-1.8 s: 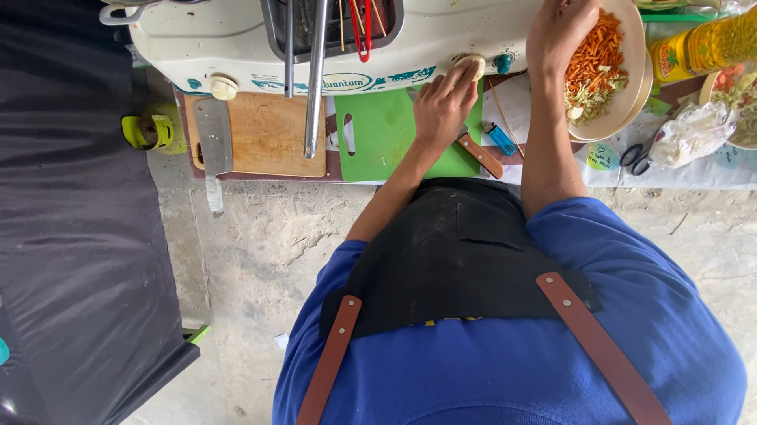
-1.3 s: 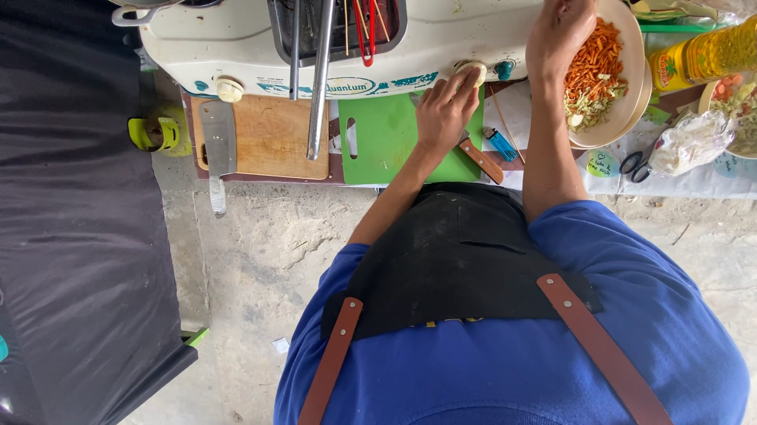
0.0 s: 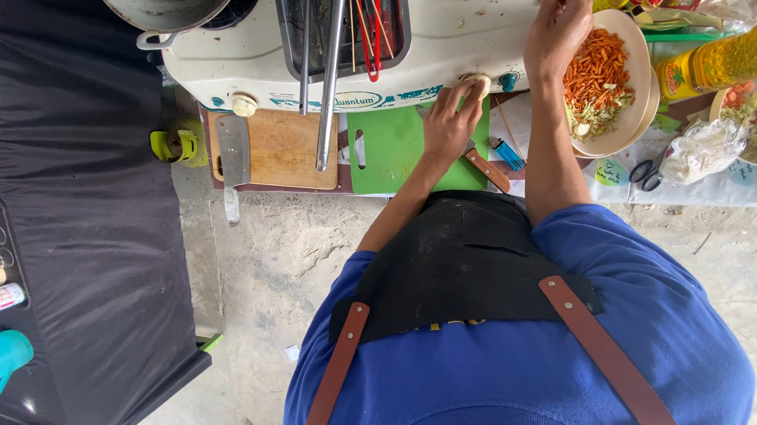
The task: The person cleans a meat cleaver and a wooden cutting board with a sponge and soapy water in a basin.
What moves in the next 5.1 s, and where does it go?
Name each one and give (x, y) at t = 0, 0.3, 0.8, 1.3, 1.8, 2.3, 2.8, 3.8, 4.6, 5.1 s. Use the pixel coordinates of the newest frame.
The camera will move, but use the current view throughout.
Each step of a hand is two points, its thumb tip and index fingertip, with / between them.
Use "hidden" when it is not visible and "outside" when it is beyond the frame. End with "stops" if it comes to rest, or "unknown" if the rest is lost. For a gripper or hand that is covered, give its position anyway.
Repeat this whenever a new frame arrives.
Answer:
left hand: (480, 101)/(482, 82) (479, 103)/(483, 82) (475, 103)/(469, 113) (464, 90)/(486, 102) (468, 89)/(482, 103) (483, 88)/(471, 114) (469, 84)/(475, 101) stops
right hand: outside outside/(553, 1) outside outside/(553, 4) outside/(549, 9) outside/(547, 10) outside/(544, 10) outside/(551, 10) outside/(544, 18) outside/(540, 18)

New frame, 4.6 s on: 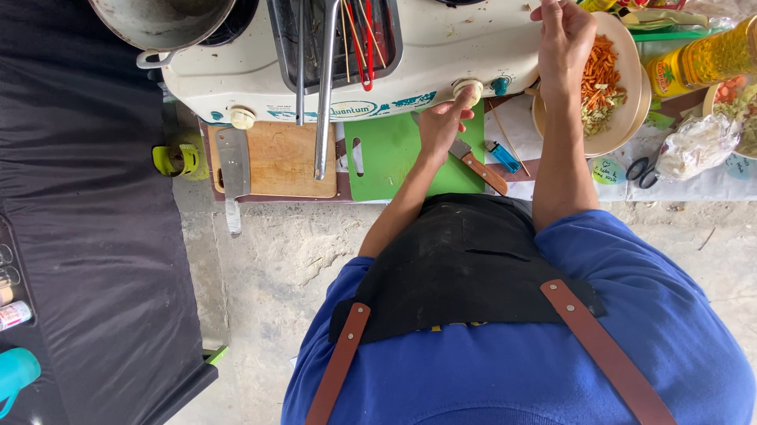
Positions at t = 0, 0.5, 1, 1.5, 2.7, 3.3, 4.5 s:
right hand: outside/(533, 22) outside/(529, 22) outside/(529, 13) outside/(529, 5) outside/(547, 8) outside/(547, 7) outside/(535, 12)

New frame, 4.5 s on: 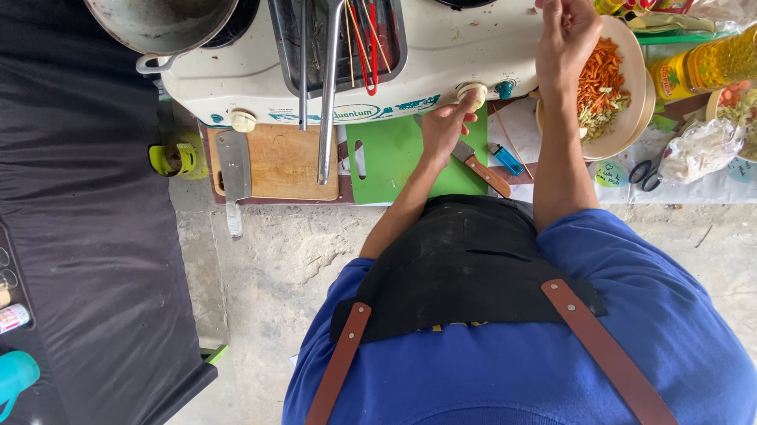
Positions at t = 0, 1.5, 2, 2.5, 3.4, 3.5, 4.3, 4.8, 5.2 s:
left hand: (473, 95)/(473, 111) (473, 95)/(476, 108) (472, 95)/(474, 104) (470, 93)/(473, 102) (471, 96)/(475, 107) (471, 95)/(474, 108) (477, 94)/(470, 113) (481, 99)/(461, 92) (480, 98)/(457, 99)
right hand: outside/(539, 13) outside/(532, 4) outside/(526, 1) outside outside/(528, 10) outside/(527, 10) outside/(528, 3) outside outside

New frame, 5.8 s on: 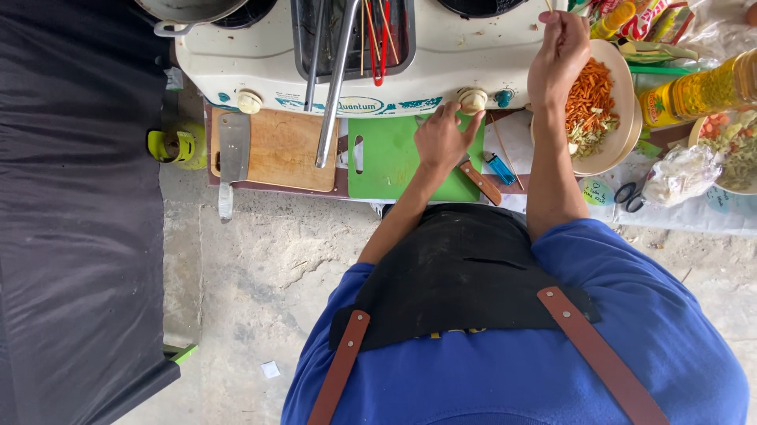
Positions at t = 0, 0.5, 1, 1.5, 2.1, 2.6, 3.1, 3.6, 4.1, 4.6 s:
wooden food skewer: (549, 5) (568, 9) (567, 13) (545, 11) (532, 10) (533, 13) (531, 16) (529, 12) (534, 12) (540, 14)
left hand: (481, 113)/(460, 111) (482, 103)/(462, 113) (469, 103)/(467, 126) stops
right hand: (559, 17)/(546, 19) (575, 19)/(561, 22) (574, 28)/(561, 28) (551, 19)/(544, 22) (543, 17)/(531, 28) (537, 21)/(537, 23) (547, 18)/(530, 36) (536, 20)/(533, 26) (539, 20)/(540, 22) (544, 19)/(545, 15)

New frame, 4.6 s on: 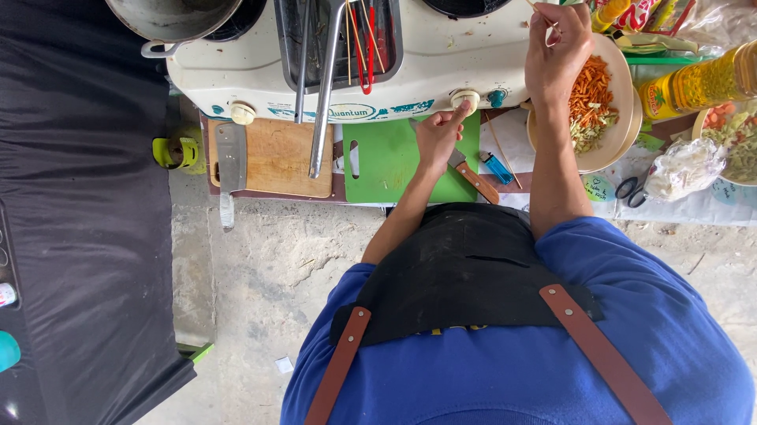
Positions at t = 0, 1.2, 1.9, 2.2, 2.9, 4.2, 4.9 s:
left hand: (467, 105)/(464, 122) (467, 106)/(463, 123) (471, 105)/(457, 121) (477, 107)/(456, 113) (454, 121)/(441, 114) (409, 159)/(410, 150) (335, 177)/(332, 169)
right hand: (538, 11)/(539, 8) (541, 6)/(521, 27) (535, 9)/(531, 14) (534, 9)/(534, 11) (532, 9)/(519, 20) (430, 36)/(440, 32) (318, 90)/(315, 83)

